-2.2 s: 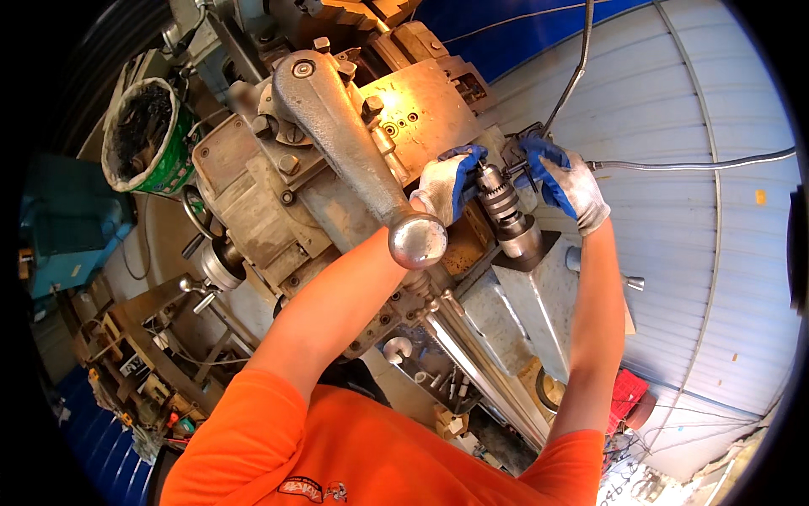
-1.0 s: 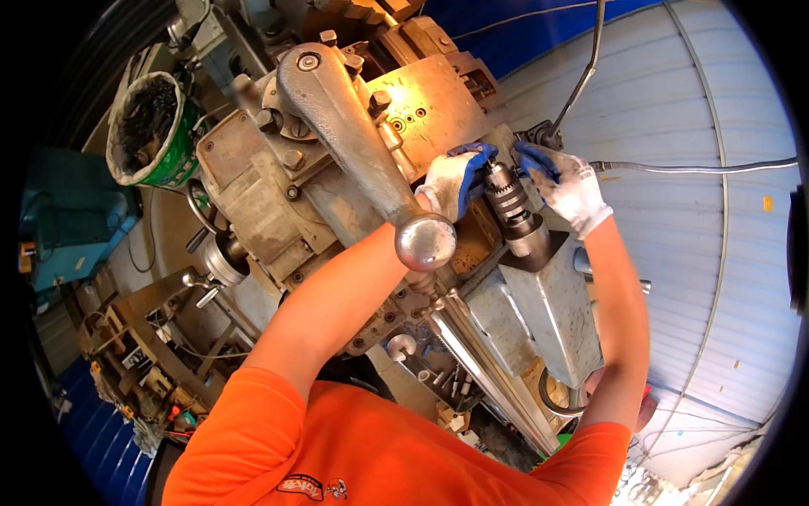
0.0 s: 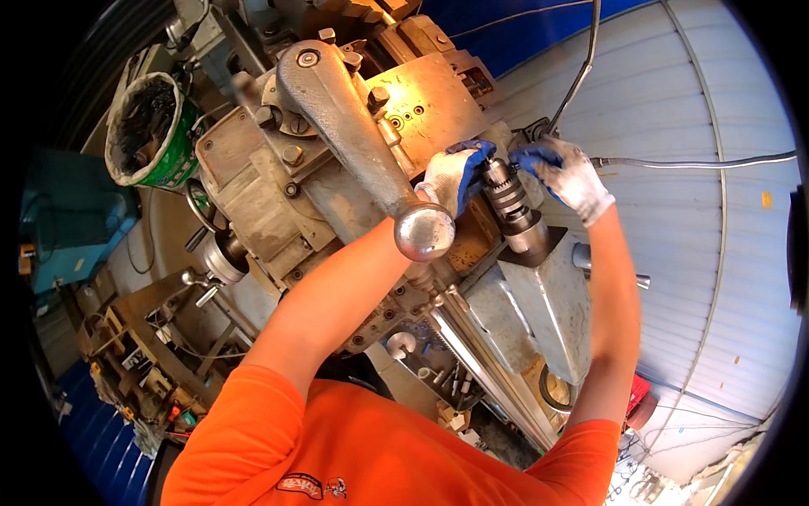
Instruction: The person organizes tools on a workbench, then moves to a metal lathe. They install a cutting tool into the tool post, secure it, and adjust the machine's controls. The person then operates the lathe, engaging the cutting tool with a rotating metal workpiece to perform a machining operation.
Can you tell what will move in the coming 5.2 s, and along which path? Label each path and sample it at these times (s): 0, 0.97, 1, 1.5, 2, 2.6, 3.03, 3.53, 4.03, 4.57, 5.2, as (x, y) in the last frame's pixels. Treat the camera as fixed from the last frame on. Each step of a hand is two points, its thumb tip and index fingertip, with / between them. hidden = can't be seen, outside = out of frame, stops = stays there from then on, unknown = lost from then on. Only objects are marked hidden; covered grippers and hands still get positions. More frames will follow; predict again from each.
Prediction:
right hand: (531, 165)/(527, 152) (551, 166)/(540, 151) (551, 168)/(540, 152) (532, 151)/(521, 128) (531, 139)/(523, 140) (549, 175)/(539, 158) (550, 193)/(544, 172) (527, 146)/(530, 120) (557, 170)/(549, 148) (534, 156)/(535, 144) (529, 161)/(528, 153)

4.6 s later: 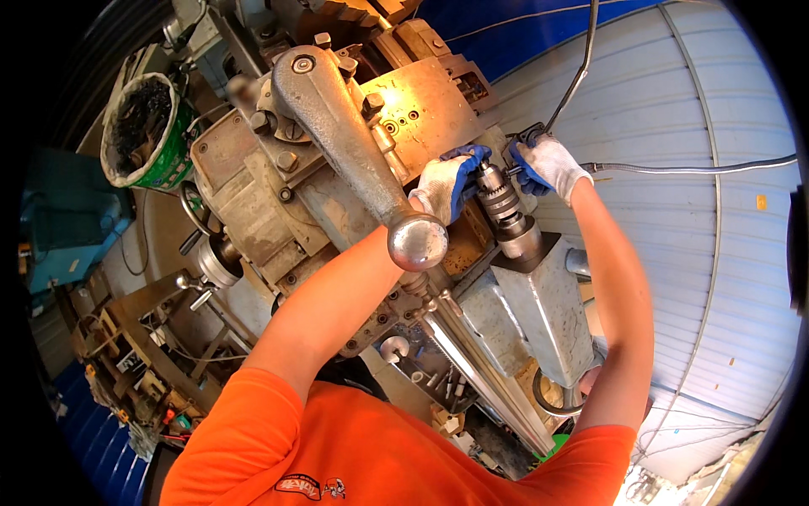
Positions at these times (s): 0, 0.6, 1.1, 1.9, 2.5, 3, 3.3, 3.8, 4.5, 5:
left hand: (477, 153)/(483, 150) (475, 153)/(483, 150) (473, 152)/(481, 149) (473, 153)/(481, 149) (468, 148)/(478, 147) (470, 173)/(460, 159) (502, 211)/(475, 162) (500, 223)/(480, 170) stops
right hand: (524, 158)/(525, 146) (519, 164)/(518, 155) (512, 146)/(524, 151) (539, 151)/(536, 147) (521, 161)/(508, 137) (532, 161)/(518, 138) (524, 169)/(502, 150) (512, 182)/(492, 162) (535, 173)/(525, 150) (524, 175)/(509, 154)

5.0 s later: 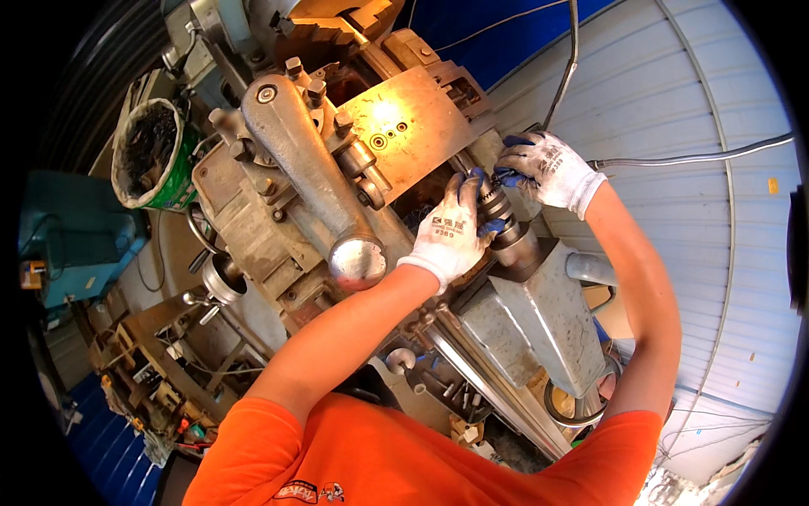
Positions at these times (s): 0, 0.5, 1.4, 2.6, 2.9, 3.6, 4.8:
T-handle chuck key: (508, 177) (492, 171) hidden (502, 178) (498, 177) hidden hidden
left hand: (491, 230)/(472, 178) (492, 235)/(470, 180) (460, 352)/(465, 297) (448, 325)/(444, 280) (449, 322)/(443, 277) (482, 275)/(472, 227) (544, 168)/(522, 141)
right hand: (520, 180)/(504, 160) (493, 162)/(486, 149) (526, 175)/(534, 176) (516, 180)/(497, 163) (521, 183)/(497, 164) (487, 173)/(480, 153) (480, 161)/(474, 145)

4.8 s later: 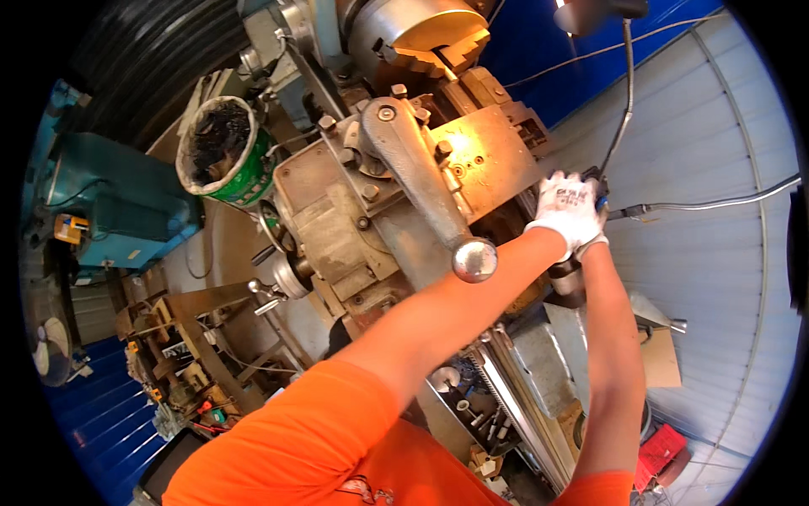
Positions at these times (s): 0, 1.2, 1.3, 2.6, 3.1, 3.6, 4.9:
gray lathe tailstock: (573, 348) (573, 348) (573, 348) (587, 340) (593, 354) (581, 344) (597, 347)
left hand: (605, 211)/(588, 186) (436, 294)/(443, 257) (437, 291)/(445, 254) (586, 268)/(562, 245) (580, 316)/(569, 266) (580, 282)/(556, 252) (610, 294)/(610, 288)
right hand: (551, 200)/(546, 186) (464, 288)/(479, 278) (459, 287)/(479, 271) (591, 419)/(600, 413) (594, 428)/(608, 418) (601, 430)/(605, 418) (618, 418)/(626, 398)

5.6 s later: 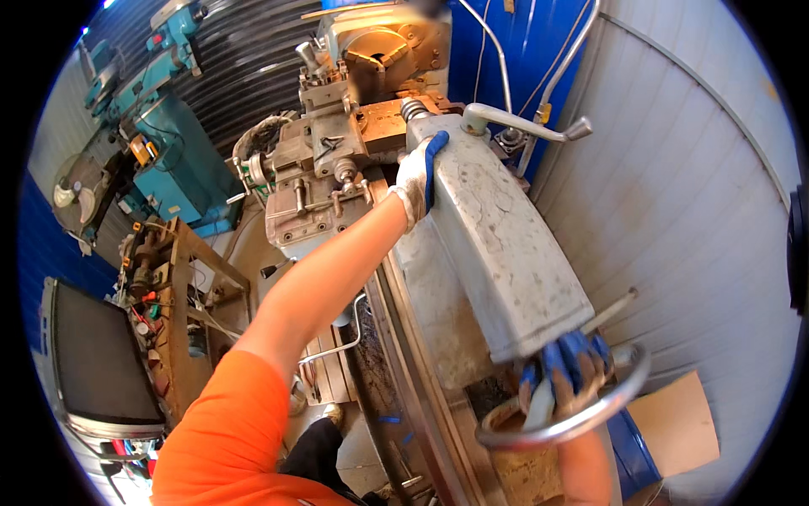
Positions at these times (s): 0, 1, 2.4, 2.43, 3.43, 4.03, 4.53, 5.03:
steel drill chuck: (413, 113) (396, 86) (400, 82) stops
gray lathe tailstock: (496, 240) (468, 168) (471, 161) (476, 158) (443, 140) (439, 134) (442, 140) (442, 140)
tailstock clamp lever: (609, 311) (609, 311) (609, 311) (609, 311) (609, 311) (582, 231) (573, 189) (595, 194)
left hand: (439, 137)/(441, 141) (416, 100)/(411, 116) (418, 94)/(401, 109) (421, 95)/(405, 112) (510, 186)/(507, 163) (509, 185)/(505, 160) (505, 184)/(508, 161) (512, 179)/(511, 172)
right hand: (545, 366)/(567, 342) (483, 261)/(510, 242) (477, 250)/(488, 222) (480, 252)/(491, 224) (508, 270)/(531, 228) (606, 206)/(593, 213) (619, 107)/(600, 115) (627, 129)/(630, 116)

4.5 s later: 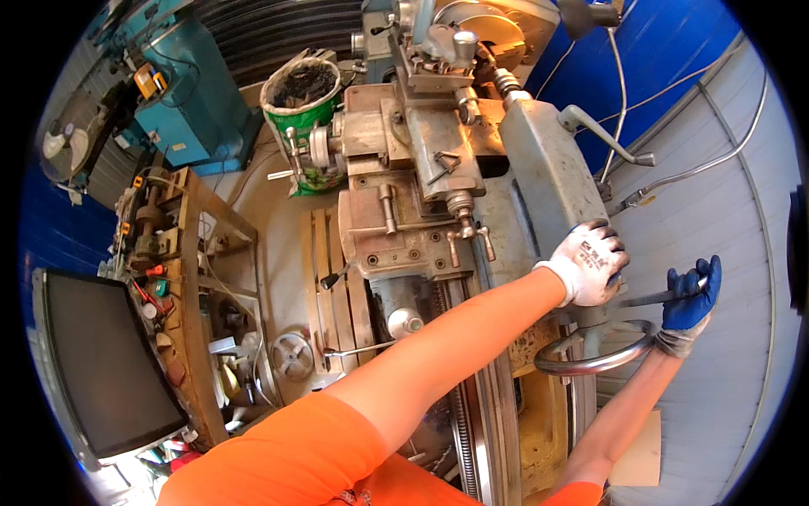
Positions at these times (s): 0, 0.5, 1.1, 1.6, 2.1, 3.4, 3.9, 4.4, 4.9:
tailstock clamp lever: (654, 299) (663, 296) (652, 291) (647, 317) (641, 325) (641, 324) (640, 345) (645, 314) (647, 299)
cross-slide crank with dial: (295, 157) (295, 157) (295, 157) (295, 157) (306, 156) (306, 164) (310, 161) (311, 156) (296, 158)
left hand: (613, 281)/(619, 256) (620, 282)/(616, 266) (340, 394)/(347, 375) (298, 229)/(315, 212) (311, 162)/(324, 155) (317, 150)/(325, 143) (319, 148)/(328, 139) (320, 137)/(328, 130) (306, 160)/(315, 152)
right hand: (714, 263)/(699, 255) (709, 279)/(712, 257) (700, 260)/(699, 244) (683, 319)/(699, 300) (688, 355)/(696, 348) (682, 357)/(694, 350) (677, 374)/(688, 367) (707, 354)/(695, 324) (508, 425)/(491, 409)

